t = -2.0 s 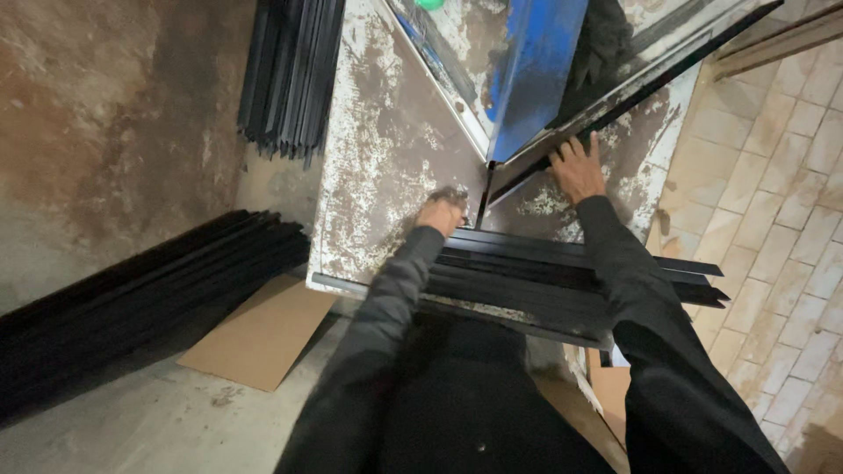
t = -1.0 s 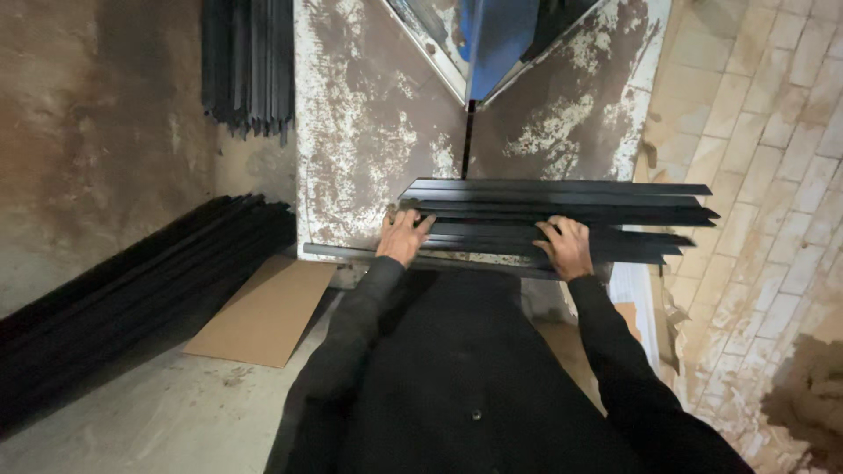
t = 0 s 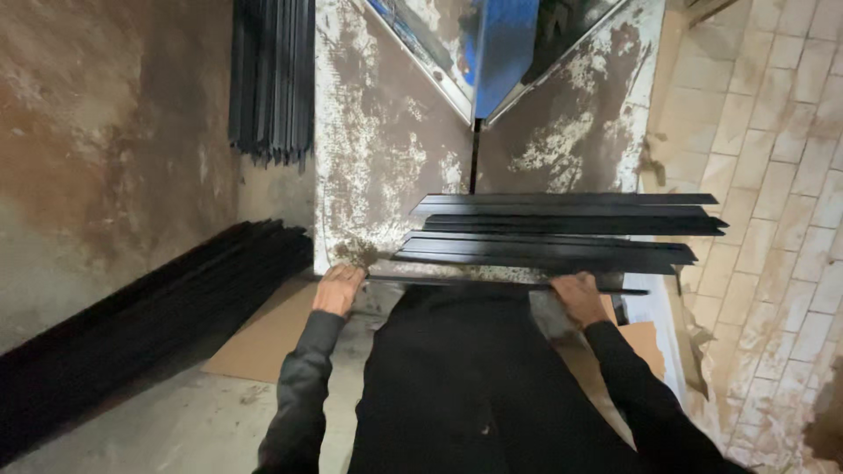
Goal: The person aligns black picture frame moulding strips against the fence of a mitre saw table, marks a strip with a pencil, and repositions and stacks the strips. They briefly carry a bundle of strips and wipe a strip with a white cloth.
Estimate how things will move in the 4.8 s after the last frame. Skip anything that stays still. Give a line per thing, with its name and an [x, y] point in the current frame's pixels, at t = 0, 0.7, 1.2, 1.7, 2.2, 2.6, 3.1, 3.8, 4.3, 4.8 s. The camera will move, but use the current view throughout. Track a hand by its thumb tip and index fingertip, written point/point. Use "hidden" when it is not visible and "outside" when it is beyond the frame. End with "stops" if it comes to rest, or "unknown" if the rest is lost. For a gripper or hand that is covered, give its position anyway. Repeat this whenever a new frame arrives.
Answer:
black moulding strip: [490, 283] [563, 75] [576, 49] [583, 40] [571, 48] [575, 45] [573, 50] [578, 72] [597, 108] [601, 244]
left hand: [363, 283]/[362, 274] [452, 160]/[444, 154] [456, 153]/[451, 153] [476, 132]/[473, 134] [474, 133]/[472, 134] [448, 137]/[444, 135] [360, 174]/[315, 176] [366, 194]/[331, 181] [418, 206]/[418, 197] [468, 281]/[469, 251]
right hand: [555, 288]/[551, 278] [556, 57]/[597, 22] [576, 15]/outside [591, 7]/outside [517, 95]/[565, 30] [507, 104]/[559, 44] [512, 110]/[561, 51] [506, 136]/[556, 78] [538, 168]/[533, 146] [509, 263]/[505, 252]

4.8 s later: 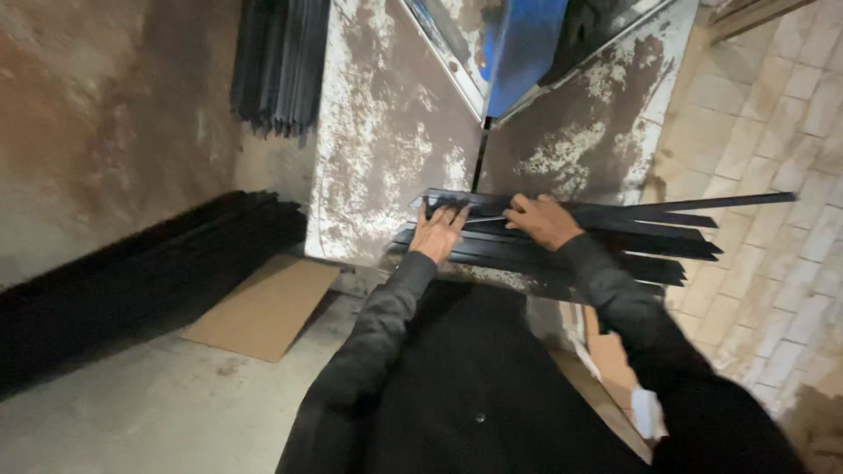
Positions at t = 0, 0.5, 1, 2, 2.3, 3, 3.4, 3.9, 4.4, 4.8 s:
black moulding strip: [609, 211] [556, 224] hidden hidden hidden hidden hidden hidden hidden hidden
bundle of black moulding strips: [556, 242] [550, 235] [544, 234] [509, 167] [591, 143] [620, 161] [633, 199] [631, 203] [694, 69] [479, 65]
left hand: [463, 238]/[469, 206] [439, 244]/[441, 235] [516, 255]/[522, 255] [550, 188]/[517, 181] [657, 231]/[623, 189] [666, 237]/[636, 190] [673, 266]/[684, 206] [653, 258]/[650, 208] [594, 296]/[526, 193] [417, 286]/[382, 251]
right hand: [509, 223]/[506, 212] [545, 279]/[547, 201] [535, 280]/[535, 220] [522, 226]/[545, 185] [560, 182]/[562, 165] [571, 189]/[583, 175] [587, 207]/[569, 179] [587, 212]/[559, 182] [549, 215]/[535, 173] [424, 163]/[425, 159]

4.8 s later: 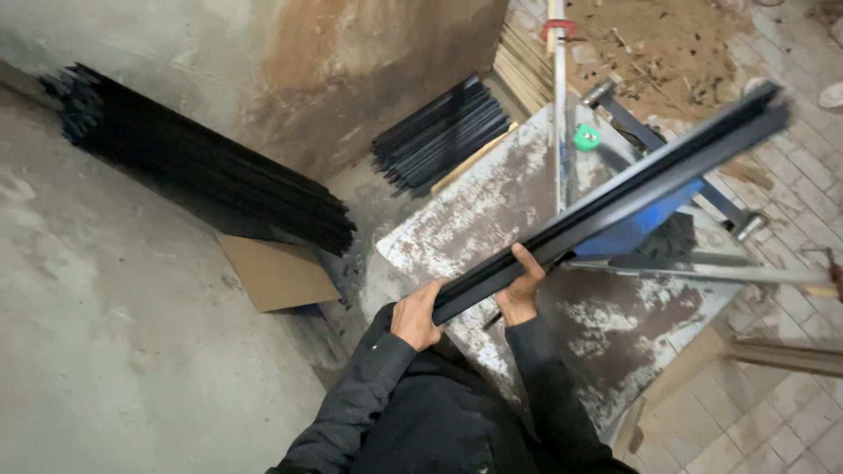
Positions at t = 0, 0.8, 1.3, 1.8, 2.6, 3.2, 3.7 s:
bundle of black moulding strips: [599, 213] [391, 59] [435, 48] [430, 68] [423, 69] hidden hidden
left hand: [445, 323]/[447, 278] [363, 203]/[363, 194] [406, 137]/[404, 117] [405, 138]/[395, 122] [333, 208]/[324, 199] [454, 321]/[491, 308] [569, 426]/[593, 440]
right hand: [516, 248]/[516, 248] [403, 155]/[431, 151] [458, 223]/[478, 221] [454, 266]/[477, 269] [448, 170]/[459, 167] [504, 344]/[494, 289] [515, 448]/[532, 456]

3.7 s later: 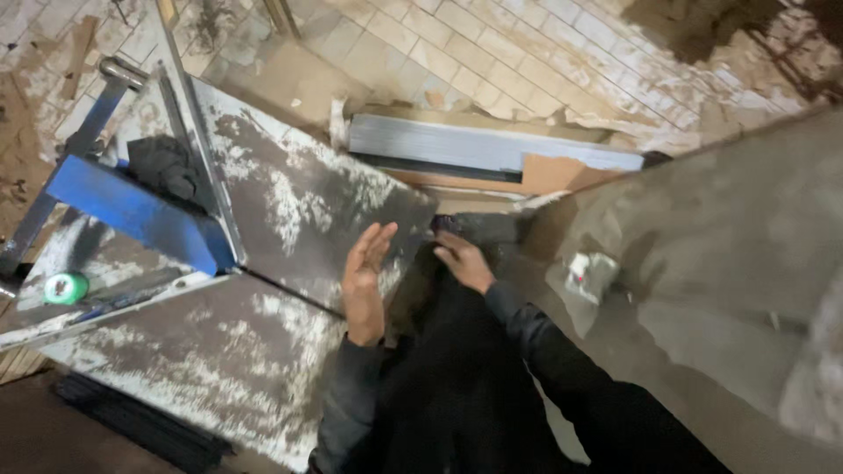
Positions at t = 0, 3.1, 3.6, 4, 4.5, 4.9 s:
long white wrapping cloth: [487, 145] hidden outside [534, 20] [522, 95] [600, 111]
left hand: [369, 271]/[377, 230] [422, 258]/[408, 248] [428, 195]/[391, 177] [430, 100]/[427, 64] [470, 99]/[469, 26] [561, 186]/[576, 166]

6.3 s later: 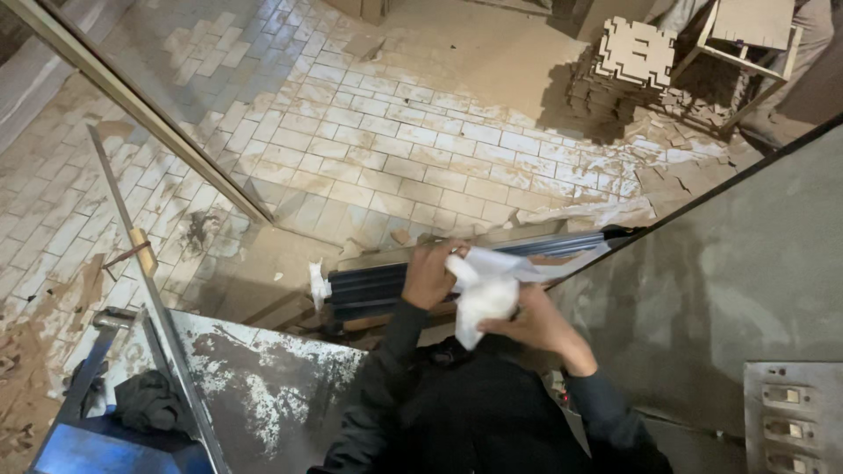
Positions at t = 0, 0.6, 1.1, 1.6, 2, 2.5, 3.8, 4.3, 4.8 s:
long white wrapping cloth: [490, 290] [527, 290] [534, 259] [495, 266] [490, 265] [480, 264] [477, 263] [471, 254] [455, 302]
left hand: [464, 271]/[468, 257] [448, 276]/[453, 264] [475, 293]/[486, 279] [492, 291]/[478, 242] [477, 272]/[466, 242] [453, 264]/[457, 240] [437, 282]/[446, 266] [462, 288]/[458, 282] [426, 254]/[432, 240]
right hand: [492, 306]/[486, 284] [535, 298]/[522, 268] [568, 278]/[535, 247] [492, 303]/[477, 282] [481, 285]/[501, 260] [484, 279]/[498, 251] [500, 264]/[504, 251] [494, 265]/[498, 247] [478, 304]/[465, 265]

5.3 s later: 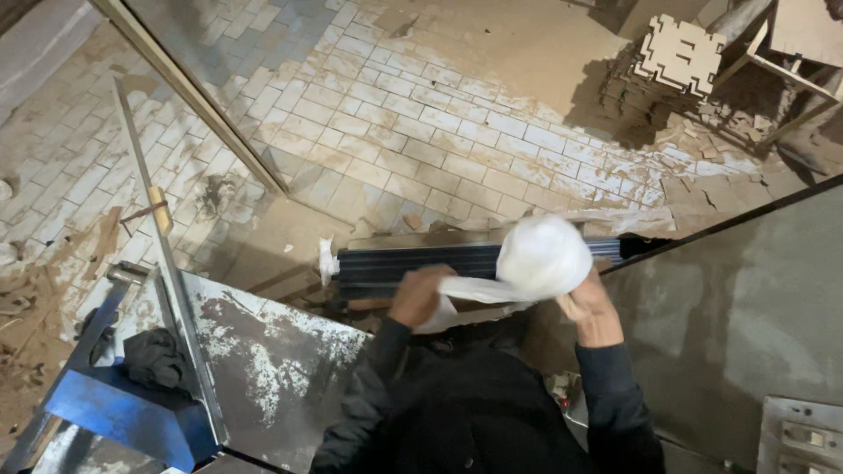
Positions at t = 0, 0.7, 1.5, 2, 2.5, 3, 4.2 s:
long white wrapping cloth: [541, 259] [507, 239] [472, 271] [489, 245] [487, 249] [492, 257] [464, 260]
left hand: [443, 282]/[460, 270] [477, 288]/[495, 249] [433, 256]/[444, 227] [461, 266]/[464, 249] [454, 262]/[451, 248] [469, 272]/[461, 254] [443, 274]/[441, 261]
right hand: [552, 255]/[540, 232] [531, 251]/[523, 235] [484, 288]/[497, 265] [493, 262]/[511, 253] [482, 269]/[504, 259] [480, 276]/[516, 264] [462, 274]/[489, 255]

